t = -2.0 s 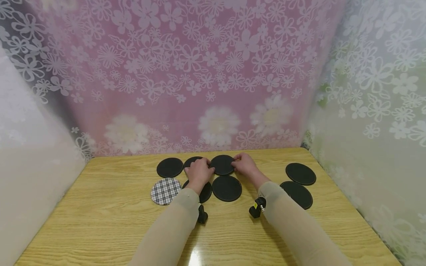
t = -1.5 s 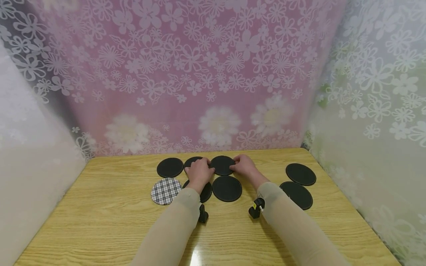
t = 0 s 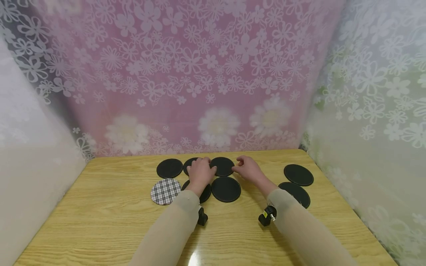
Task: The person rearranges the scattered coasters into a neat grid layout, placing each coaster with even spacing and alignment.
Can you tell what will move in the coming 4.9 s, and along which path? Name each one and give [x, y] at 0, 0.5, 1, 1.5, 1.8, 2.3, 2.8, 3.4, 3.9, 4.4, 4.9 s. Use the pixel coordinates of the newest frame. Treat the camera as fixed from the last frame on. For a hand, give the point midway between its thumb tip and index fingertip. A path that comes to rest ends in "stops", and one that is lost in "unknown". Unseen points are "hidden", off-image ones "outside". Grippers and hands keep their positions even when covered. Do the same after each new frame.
left hand: [218, 164] [226, 164] [235, 165] [248, 169] [255, 172] [263, 176] [272, 180] [279, 188] [281, 193] stops
right hand: [239, 163] [248, 165] [261, 169] [278, 173] [288, 176] [304, 179] [310, 183] [312, 189] [311, 192] stops

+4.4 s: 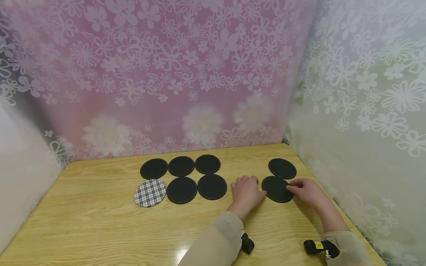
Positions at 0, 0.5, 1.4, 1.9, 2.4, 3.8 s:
round black coaster: [278, 189] [277, 189] [275, 187] [272, 182] [258, 177] [241, 179]
left hand: [266, 188] [266, 188] [265, 187] [263, 181] [250, 178] [233, 182]
right hand: [293, 185] [292, 185] [293, 184] [290, 180] [275, 173] [256, 173]

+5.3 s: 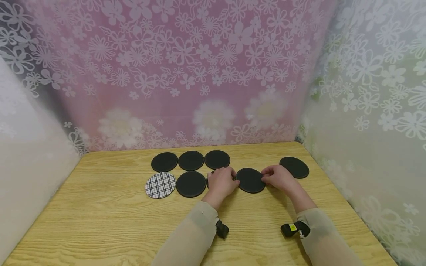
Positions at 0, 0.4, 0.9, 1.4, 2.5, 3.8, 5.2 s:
left hand: [242, 180] [242, 180] [242, 179] [245, 174] [270, 165] [282, 171] [283, 170]
right hand: [266, 177] [266, 177] [266, 176] [279, 170] [312, 165] [311, 170] [308, 168]

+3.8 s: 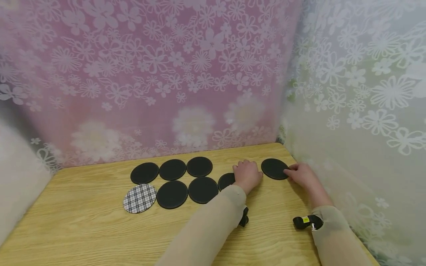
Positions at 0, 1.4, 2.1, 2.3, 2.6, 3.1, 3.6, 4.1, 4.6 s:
round black coaster: [275, 169] [272, 168] [263, 162] [259, 162] [250, 160] [237, 158] [226, 160] [224, 160] [225, 163]
left hand: [263, 173] [265, 172] [255, 162] [250, 162] [242, 161] [229, 160] [219, 161] stops
right hand: [291, 169] [289, 168] [280, 161] [276, 160] [266, 157] [252, 155] [242, 155] [240, 156] [240, 159]

